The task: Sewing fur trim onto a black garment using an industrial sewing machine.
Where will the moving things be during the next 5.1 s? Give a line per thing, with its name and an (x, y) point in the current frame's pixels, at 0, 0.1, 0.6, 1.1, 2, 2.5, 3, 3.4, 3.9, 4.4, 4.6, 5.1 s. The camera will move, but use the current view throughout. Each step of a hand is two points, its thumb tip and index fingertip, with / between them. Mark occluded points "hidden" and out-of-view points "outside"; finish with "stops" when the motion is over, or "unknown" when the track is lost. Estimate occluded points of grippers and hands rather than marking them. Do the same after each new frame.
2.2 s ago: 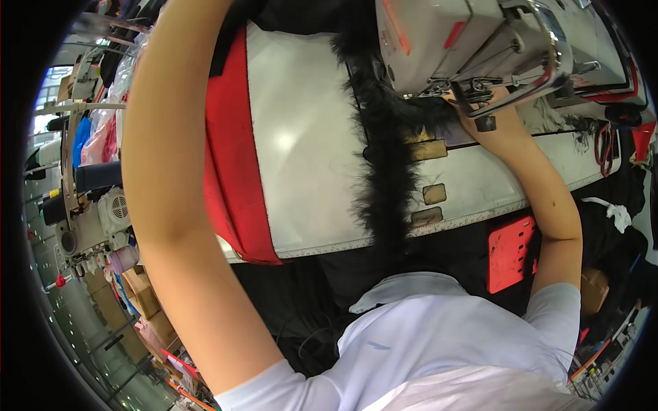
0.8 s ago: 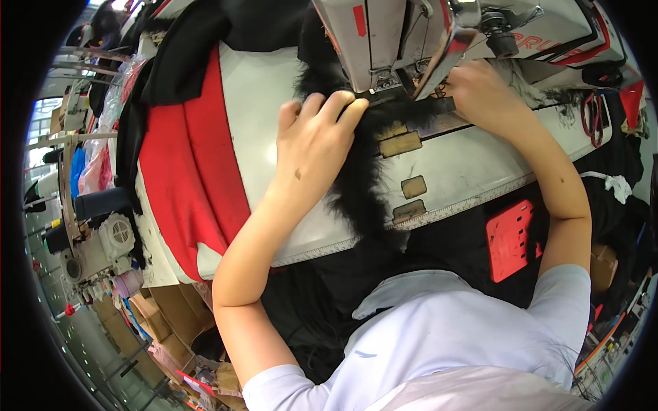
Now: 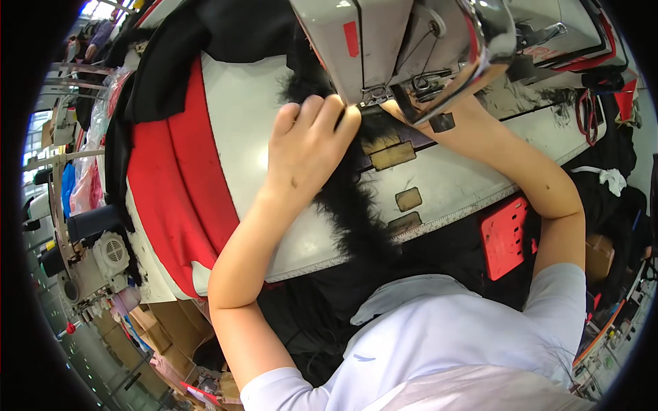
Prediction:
black garment: (252, 29) (252, 31) (255, 31) (251, 29) (245, 31) (248, 30) (253, 29) (264, 39) (269, 54) (270, 53) (270, 55) (266, 42)
left hand: (331, 126)/(341, 116) (334, 133)/(345, 120) (345, 132)/(354, 118) (339, 136)/(354, 113) (338, 133)/(352, 115) (340, 127)/(349, 112) (319, 113)/(332, 101) (285, 120)/(299, 109) (318, 137)/(324, 121) (331, 144)/(325, 130) (328, 140)/(325, 127) (333, 129)/(342, 115)
right hand: (414, 123)/(415, 117) (417, 129)/(419, 123) (437, 116)/(432, 107) (428, 118)/(425, 107) (425, 119)/(421, 110) (424, 113)/(416, 103) (424, 108)/(424, 104) (424, 104)/(431, 102) (408, 107)/(401, 101) (397, 106)/(398, 99) (405, 109)/(403, 106) (440, 102)/(437, 95)

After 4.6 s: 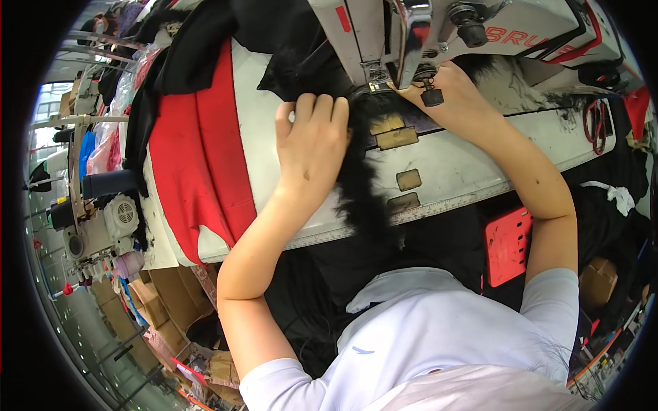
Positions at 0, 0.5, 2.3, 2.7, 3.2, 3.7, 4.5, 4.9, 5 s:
black fur trim: (356, 164) (346, 158) (365, 173) (361, 170) (342, 150) (349, 151) (351, 185) (363, 180) (363, 179)
black garment: (293, 43) (291, 32) (301, 41) (303, 48) (316, 35) (290, 45) (293, 49) (295, 39) (295, 39)
left hand: (340, 123)/(337, 110) (345, 113)/(354, 101) (357, 115)/(366, 97) (356, 109)/(359, 105) (287, 61)/(300, 48) outside (335, 120)/(338, 105) (358, 120)/(363, 98) (358, 120)/(365, 99)
right hand: (412, 100)/(411, 98) (445, 95)/(442, 89) (428, 97)/(439, 99) (434, 96)/(429, 94) (426, 94)/(430, 90) (437, 94)/(424, 85) (401, 92)/(398, 84) (441, 98)/(436, 87) (444, 95)/(437, 82)

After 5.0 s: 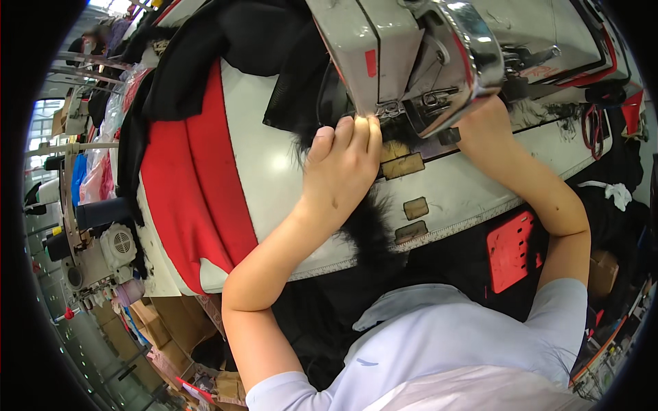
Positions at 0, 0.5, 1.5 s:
left hand: (360, 145)/(366, 123) (362, 146)/(369, 130) (348, 135)/(349, 129)
right hand: (447, 116)/(440, 102) (434, 128)/(436, 129) (439, 122)/(439, 123)

